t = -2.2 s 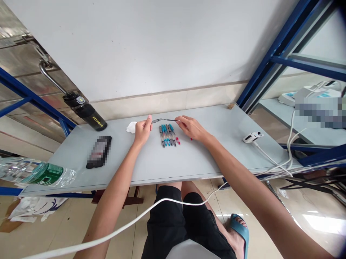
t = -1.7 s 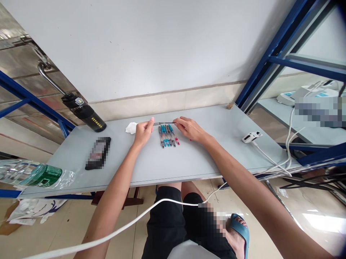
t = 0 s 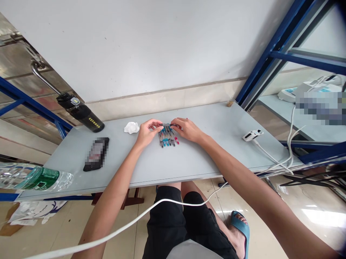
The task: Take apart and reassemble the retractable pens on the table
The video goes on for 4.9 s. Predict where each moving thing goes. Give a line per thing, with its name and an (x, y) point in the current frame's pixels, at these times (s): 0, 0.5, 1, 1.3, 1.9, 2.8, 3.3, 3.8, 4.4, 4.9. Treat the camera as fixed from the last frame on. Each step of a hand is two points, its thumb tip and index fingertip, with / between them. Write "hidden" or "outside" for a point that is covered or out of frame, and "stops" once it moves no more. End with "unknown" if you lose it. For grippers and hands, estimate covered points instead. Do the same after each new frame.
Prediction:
gray retractable pen: (167, 125) (168, 126) (168, 125) (169, 126) (169, 127) (169, 125) (171, 123) (196, 118) (206, 117) (195, 110)
gray retractable pen: (161, 139) (161, 139) (161, 139) (161, 139) (161, 139) (161, 139) (161, 139) (161, 139) (161, 139) (153, 137)
left hand: (164, 126)/(162, 123) (164, 125)/(162, 124) (165, 126)/(163, 123) (164, 125)/(163, 125) (165, 126)/(164, 126) (163, 125)/(164, 124) (162, 123)/(163, 122) (164, 130)/(165, 128) (158, 129)/(161, 128) (155, 129)/(154, 124)
right hand: (172, 126)/(171, 127) (172, 127)/(172, 128) (172, 127)/(172, 128) (172, 127)/(172, 128) (172, 127)/(172, 128) (171, 125)/(177, 132) (175, 118)/(176, 122) (202, 99)/(201, 107) (216, 104)/(214, 111) (200, 105)/(195, 110)

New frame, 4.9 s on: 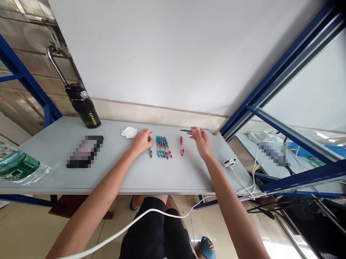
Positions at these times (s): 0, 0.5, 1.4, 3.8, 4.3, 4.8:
gray retractable pen: (192, 131) (185, 149) (182, 143) hidden hidden hidden
gray retractable pen: (150, 146) (148, 145) (154, 135) (166, 136) stops
left hand: (152, 139)/(152, 134) (153, 137)/(152, 135) (152, 128)/(153, 127) unknown
right hand: (197, 128)/(191, 131) (180, 148)/(180, 146) (180, 147)/(179, 142) (165, 137)/(167, 135) (167, 136)/(167, 137) (168, 134)/(171, 140)

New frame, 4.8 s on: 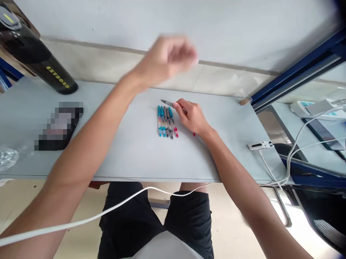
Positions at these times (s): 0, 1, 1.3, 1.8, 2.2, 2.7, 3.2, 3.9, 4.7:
gray retractable pen: (174, 106) (169, 108) (162, 103) (158, 93) (160, 97) (162, 103) (171, 106) stops
left hand: (193, 70)/(191, 67) (164, 100)/(155, 115) (155, 89)/(142, 109) (144, 77)/(130, 99) (150, 82)/(134, 104) (154, 90)/(140, 109) (165, 100)/(159, 111) (168, 109)/(166, 103) (168, 107)/(166, 104)
right hand: (175, 104)/(179, 113) (173, 110)/(172, 113) (177, 107)/(176, 109) (182, 101)/(180, 102) (179, 104)/(176, 104) (176, 106)/(174, 108) (174, 109)/(175, 109) stops

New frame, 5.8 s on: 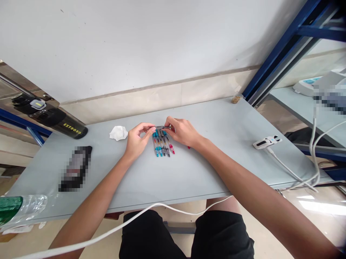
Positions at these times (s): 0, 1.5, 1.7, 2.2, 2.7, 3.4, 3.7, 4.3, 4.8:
gray retractable pen: (162, 127) (157, 130) (155, 131) (151, 118) (193, 118) (195, 117) (187, 109) (166, 152) (163, 150)
left hand: (156, 129)/(154, 126) (154, 129)/(154, 127) (155, 129)/(155, 128) (157, 129)/(157, 128) (152, 127)/(154, 129) (154, 130)/(155, 131) (156, 134)/(155, 132) (151, 134)/(152, 134) (152, 135)/(150, 132)
right hand: (165, 129)/(167, 128) (163, 129)/(164, 131) (163, 130)/(166, 135) (181, 97)/(180, 108) (211, 101)/(210, 112) (214, 98)/(212, 110) (211, 87)/(204, 103) (188, 139)/(187, 131) (180, 139)/(183, 131)

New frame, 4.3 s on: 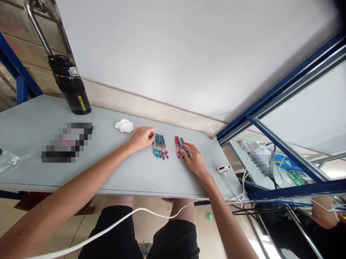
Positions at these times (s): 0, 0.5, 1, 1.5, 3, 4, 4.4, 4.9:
teal retractable pen with red refill: (153, 144) (152, 144) (151, 134) (163, 129) (161, 132) (162, 132) (160, 131) (158, 125)
left hand: (154, 136)/(154, 137) (154, 138)/(153, 135) (156, 127)/(156, 126) (157, 123)/(156, 123) (157, 126)/(150, 135) (158, 131)/(154, 134) (157, 126)/(150, 135) (153, 120)/(147, 131)
right hand: (183, 150)/(181, 145) (176, 148)/(177, 144) (176, 149)/(175, 146) (174, 148)/(177, 143) (166, 133)/(164, 136) (167, 133)/(165, 136) (169, 132)/(166, 133) (175, 128)/(171, 129)

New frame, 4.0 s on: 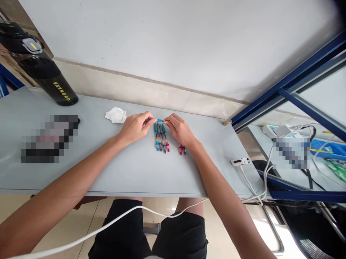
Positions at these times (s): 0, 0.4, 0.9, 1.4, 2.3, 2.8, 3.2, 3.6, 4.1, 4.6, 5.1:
teal retractable pen with red refill: (160, 121) (157, 119) (153, 112) (155, 115) (159, 122) stops
left hand: (155, 119)/(151, 124) (152, 113)/(145, 125) (145, 106)/(140, 121) (149, 109)/(143, 122) (155, 123)/(156, 123) (156, 120)/(156, 121) (155, 121)/(155, 122) (157, 123)/(156, 120) (157, 124)/(156, 122) stops
right hand: (166, 122)/(165, 125) (168, 120)/(165, 121) (176, 115)/(172, 116) (173, 117)/(169, 118) (165, 123)/(162, 124) stops

